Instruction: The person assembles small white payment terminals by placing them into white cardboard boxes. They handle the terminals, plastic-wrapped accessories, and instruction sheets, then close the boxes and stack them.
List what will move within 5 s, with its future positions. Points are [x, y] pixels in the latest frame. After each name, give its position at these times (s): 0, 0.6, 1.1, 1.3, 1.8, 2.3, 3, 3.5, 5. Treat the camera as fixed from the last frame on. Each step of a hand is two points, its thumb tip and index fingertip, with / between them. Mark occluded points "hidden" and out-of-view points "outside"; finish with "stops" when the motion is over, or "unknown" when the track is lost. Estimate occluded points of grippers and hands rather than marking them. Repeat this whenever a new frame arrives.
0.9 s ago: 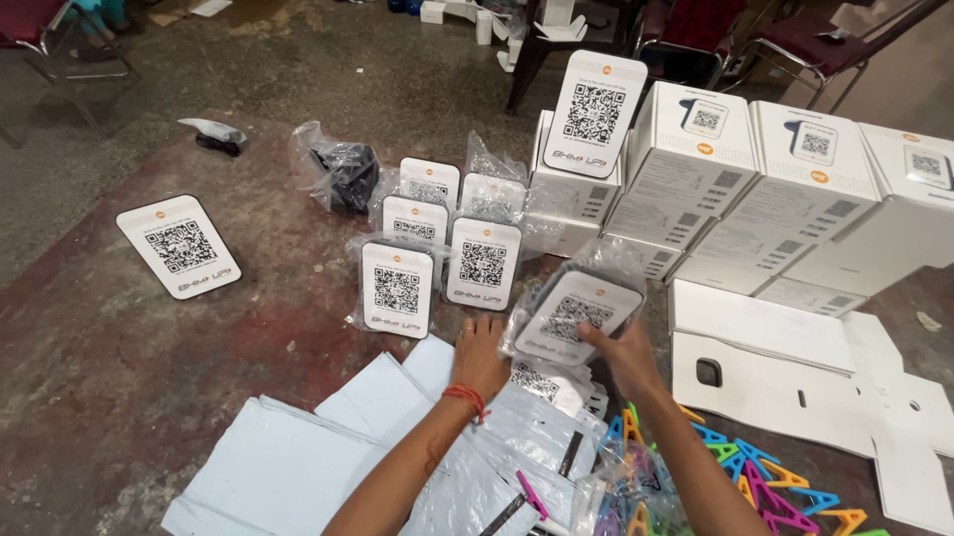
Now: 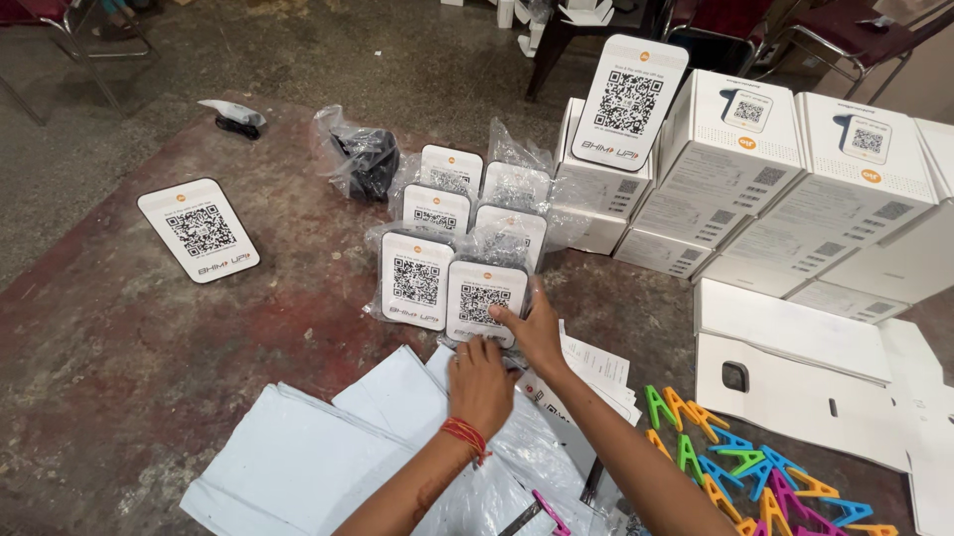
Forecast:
unwrapped white QR payment terminal: [198, 229] [198, 229] [198, 229] [198, 229] [198, 229] [198, 229] [214, 240] [295, 273] [339, 254]
left hand: [513, 377]/[492, 347] [508, 364]/[473, 347] [488, 345]/[462, 328] [466, 326]/[390, 285] [475, 319]/[385, 278] [285, 229]/[229, 188] [207, 214]/[190, 201] [291, 227]/[278, 221] [334, 167]/[335, 124]
right hand: [491, 309]/[515, 280] [488, 309]/[520, 273] [488, 308]/[522, 275] [490, 322]/[546, 278] [478, 320]/[504, 287] [476, 347]/[516, 293] [477, 353]/[519, 292] [477, 357]/[514, 293] [480, 355]/[506, 299]

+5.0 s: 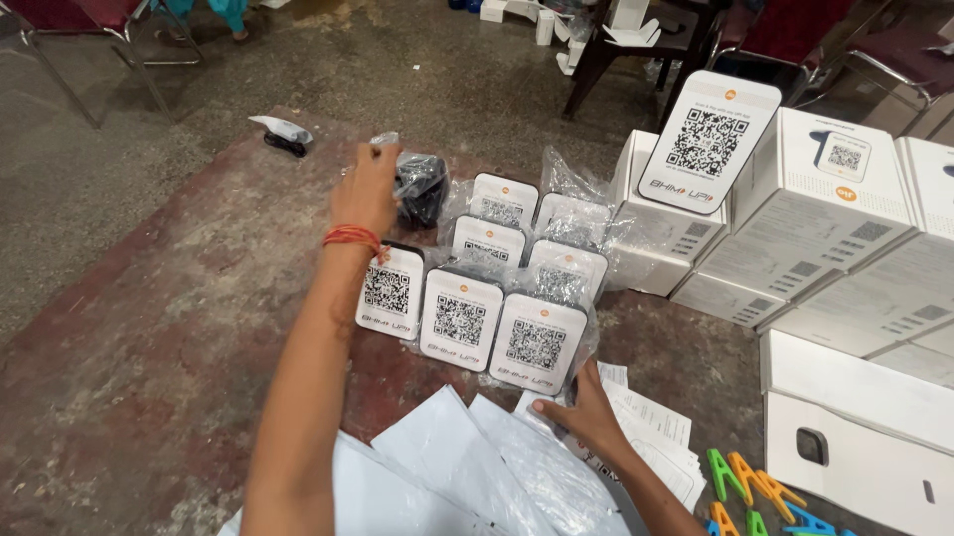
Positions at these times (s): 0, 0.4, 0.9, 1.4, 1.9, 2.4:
plastic-wrapped white QR payment terminal: [413, 188] [413, 186] [398, 91] [585, 375] [633, 443] [622, 457]
left hand: [389, 199]/[395, 154] [386, 156]/[394, 149] [336, 4]/outside [556, 240]/[566, 241] [620, 399]/[637, 365] [633, 465]/[618, 406]
right hand: [531, 406]/[559, 344] [532, 405]/[567, 339] [539, 396]/[576, 335] [622, 391]/[677, 309] [663, 454]/[671, 408] [666, 476]/[675, 408]

